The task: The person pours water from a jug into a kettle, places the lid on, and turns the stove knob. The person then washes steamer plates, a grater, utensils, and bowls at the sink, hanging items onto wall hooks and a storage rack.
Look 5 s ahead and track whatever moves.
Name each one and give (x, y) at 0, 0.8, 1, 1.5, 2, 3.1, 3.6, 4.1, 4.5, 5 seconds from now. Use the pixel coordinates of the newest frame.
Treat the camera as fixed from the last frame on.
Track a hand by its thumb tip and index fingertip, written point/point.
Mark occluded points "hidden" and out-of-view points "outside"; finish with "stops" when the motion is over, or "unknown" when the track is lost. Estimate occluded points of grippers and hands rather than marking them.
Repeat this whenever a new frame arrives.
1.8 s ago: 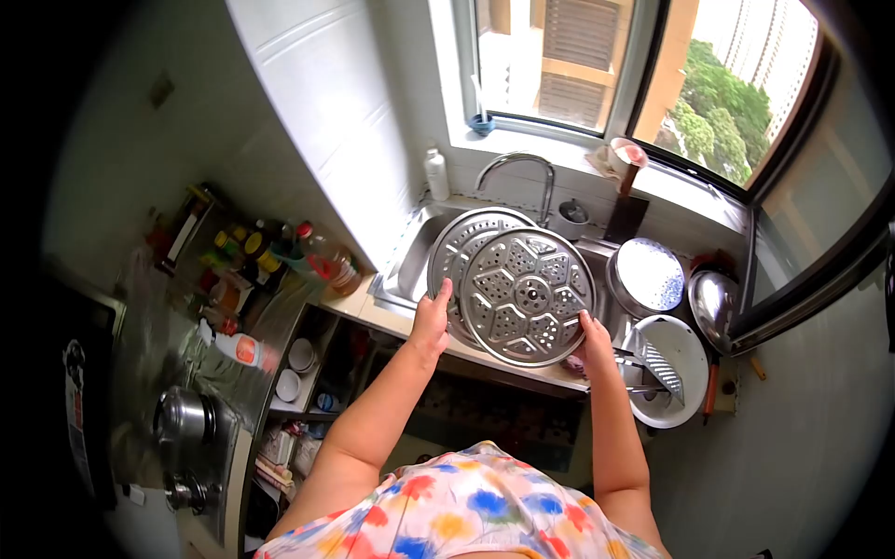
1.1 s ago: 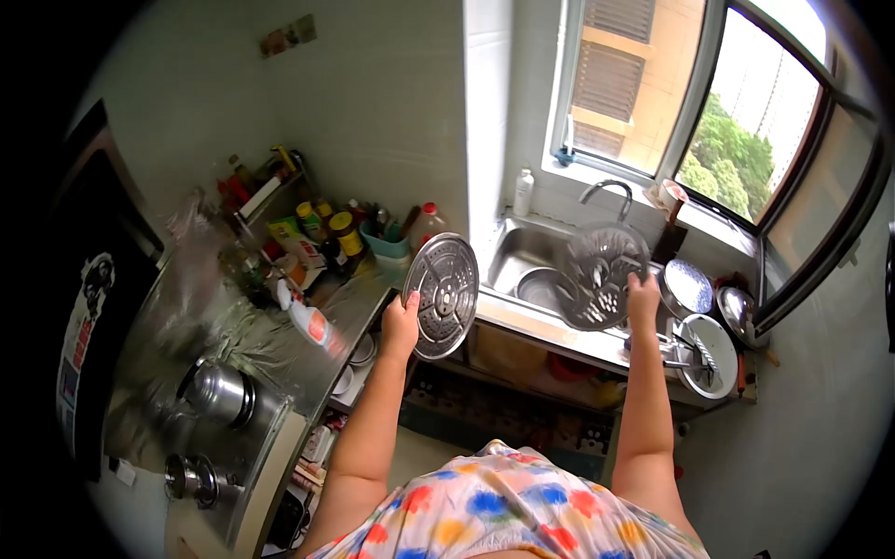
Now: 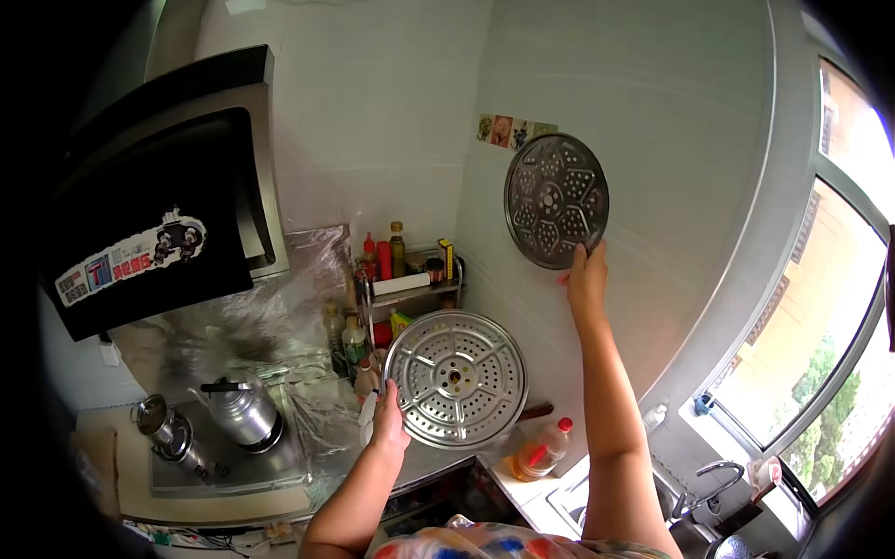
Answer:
steel steamer plate with petal pattern: (554, 200) (505, 166) (501, 166) (488, 173) (488, 173) (488, 173) (488, 173) hidden hidden hidden
steel steamer plate with concentric holes: (456, 379) (469, 349) (470, 349) (468, 347) (490, 337) (540, 200) (543, 197) (542, 195) (541, 201) (532, 197)
left hand: (390, 381)/(407, 378) (404, 338)/(420, 340) (404, 338)/(421, 339) (402, 338)/(422, 340) (423, 336)/(442, 337) (466, 350)/(467, 355) (455, 351)/(456, 356) (455, 350)/(456, 355) (452, 348)/(454, 354) (474, 353)/(477, 357)
right hand: (583, 248)/(584, 246) (567, 218)/(571, 220) (567, 219)/(571, 221) (557, 255)/(559, 259) (531, 325)/(527, 329) (561, 211)/(563, 211) (563, 205)/(565, 206) (561, 203)/(563, 204) (557, 227)/(558, 234) (552, 311)/(546, 308)

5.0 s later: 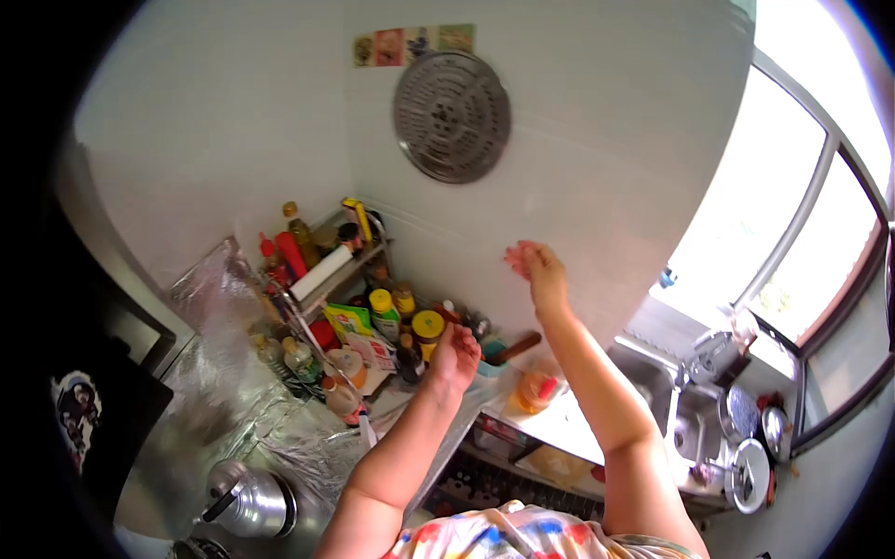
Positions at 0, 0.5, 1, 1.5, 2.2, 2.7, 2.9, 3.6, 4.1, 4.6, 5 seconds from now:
flat steel grater: (745, 478) (745, 478) (745, 478) (745, 478) (756, 473) (755, 451) (738, 441) (731, 419) (697, 412) (615, 427) (556, 436)
long-handled steel slotted ladle: hidden (728, 489) (728, 489) (733, 489) (744, 484) (744, 484) (744, 484) (781, 453) (776, 407) (682, 427) (567, 475)
left hand: (451, 324)/(459, 329) (650, 403)/(656, 411) (730, 457)/(725, 452) (735, 460)/(737, 453) (740, 452)/(738, 451) (762, 437)/(759, 442) (749, 429)/(748, 429) (743, 409)/(738, 408) (705, 417)/(703, 410) (621, 433)/(624, 416) (553, 440)/(553, 436)
right hand: (532, 248)/(521, 246) (683, 433)/(672, 432) (750, 489)/(745, 486) (751, 482)/(752, 481) (758, 467)/(760, 458) (772, 461)/(775, 450) (769, 472)/(773, 458) (774, 461)/(775, 456) (761, 415)/(764, 401) (663, 435)/(664, 413) (550, 479)/(557, 460)

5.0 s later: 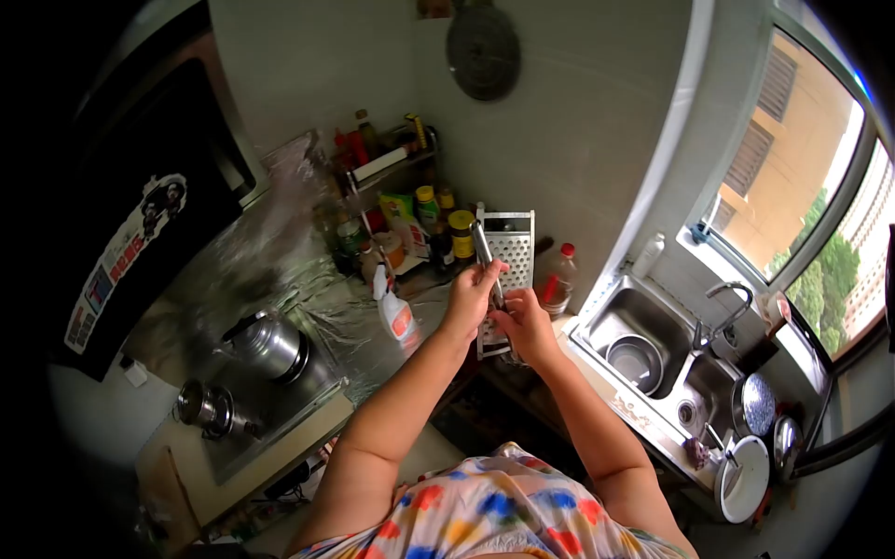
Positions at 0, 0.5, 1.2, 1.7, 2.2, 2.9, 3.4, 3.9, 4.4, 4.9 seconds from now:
flat steel grater: (509, 273) (456, 204) (402, 197) (400, 190) (401, 188) (404, 185) (398, 175) (397, 161) (399, 143) (413, 68)
long-handled steel slotted ladle: (494, 284) (450, 223) (422, 89) (407, 58) (410, 51) (415, 50) (399, 49) stops
left hand: (496, 260)/(505, 269) (438, 178)/(454, 188) (374, 189)/(394, 183) (373, 184)/(392, 179) (377, 182)/(395, 174) (379, 179)/(397, 173) (370, 168)/(390, 162) (363, 154)/(383, 147) (365, 142)/(378, 140) (387, 170)/(395, 168)
right hand: (497, 316)/(508, 301) (479, 286)/(484, 276) (441, 143)/(448, 140) (426, 95)/(434, 91) (425, 87)/(431, 82) (429, 92)/(434, 86) (425, 134)/(429, 126) (424, 156)/(423, 156) (415, 159)/(414, 154) (416, 85)/(418, 82)

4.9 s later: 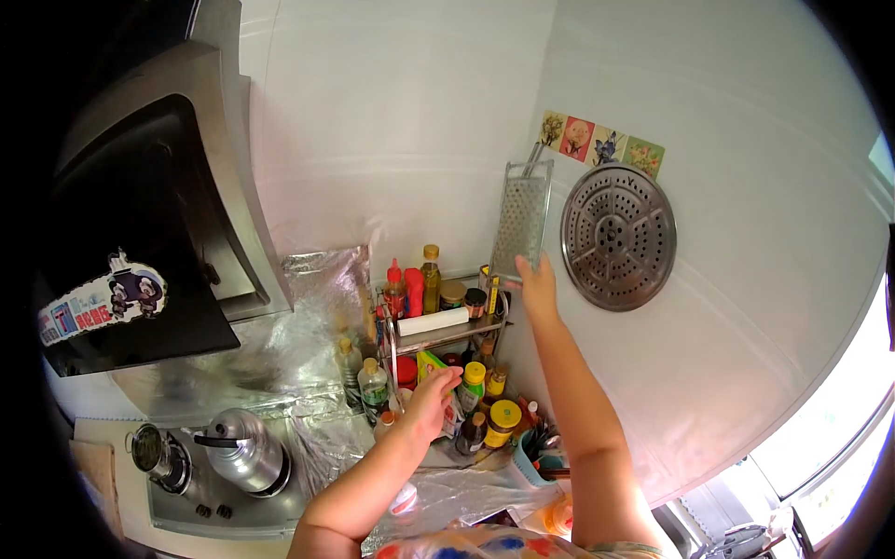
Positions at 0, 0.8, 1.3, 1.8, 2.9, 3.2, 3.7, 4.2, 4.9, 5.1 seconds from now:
flat steel grater: (520, 222) (518, 181) (520, 184) (523, 185) (519, 191) stops
left hand: (448, 371)/(458, 369) (427, 377)/(438, 379) (429, 376)/(439, 378) (434, 378)/(444, 380) (540, 449)/(547, 447) (615, 539)/(619, 525) outside outside unknown
right hand: (521, 259)/(523, 250) (511, 202)/(514, 198) (516, 206)/(517, 204) (513, 222)/(522, 223) (586, 439)/(577, 430) (642, 543)/(636, 534) unknown

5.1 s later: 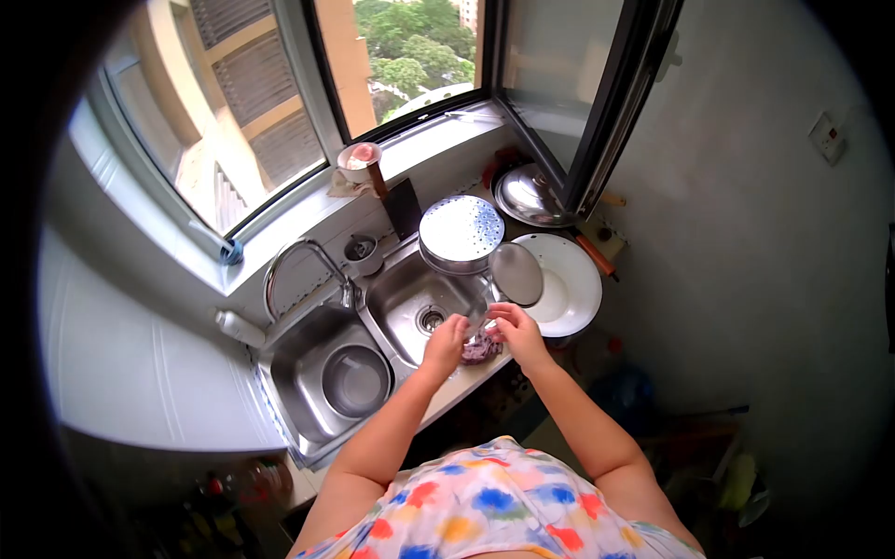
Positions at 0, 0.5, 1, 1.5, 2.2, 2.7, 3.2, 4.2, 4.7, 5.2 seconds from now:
fine mesh skimmer: (501, 286) (353, 415) (235, 533) (173, 558) hidden hidden hidden hidden hidden hidden
small steel ladle: (475, 333) (359, 500) outside hidden hidden hidden hidden hidden hidden hidden
left hand: (464, 320)/(465, 330) (342, 480)/(357, 483) outside outside unknown
right hand: (499, 319)/(492, 308) (373, 476)/(367, 473) (255, 553)/(258, 545) (174, 558)/outside unknown

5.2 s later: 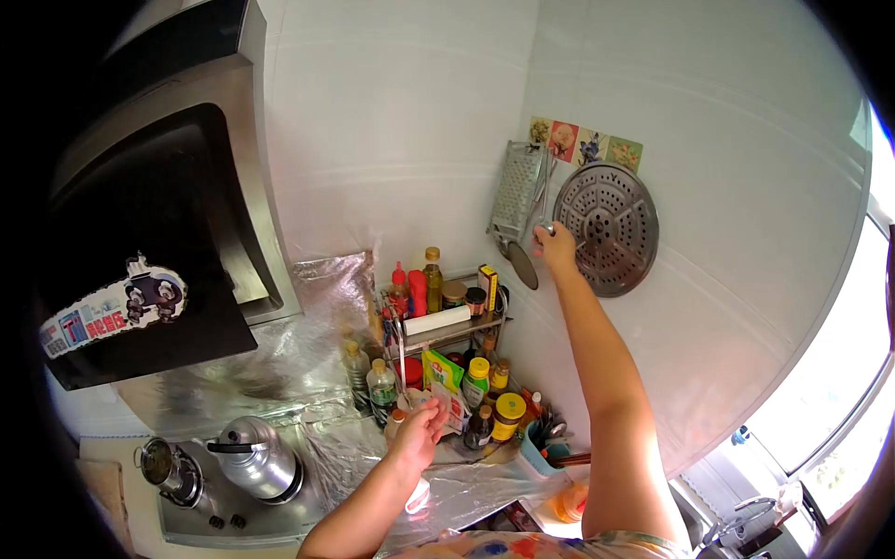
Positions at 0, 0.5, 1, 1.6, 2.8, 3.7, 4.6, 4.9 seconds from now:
small steel ladle: (547, 196) (551, 193) (545, 201) (538, 217) hidden hidden hidden hidden
left hand: (435, 409)/(437, 402) (440, 410)/(443, 404) (443, 411)/(447, 404) (481, 451)/(488, 448) outside outside outside outside
right hand: (537, 228)/(539, 234) (540, 225)/(542, 230) (533, 235)/(538, 233) (523, 390)/(530, 377) outside outside outside outside

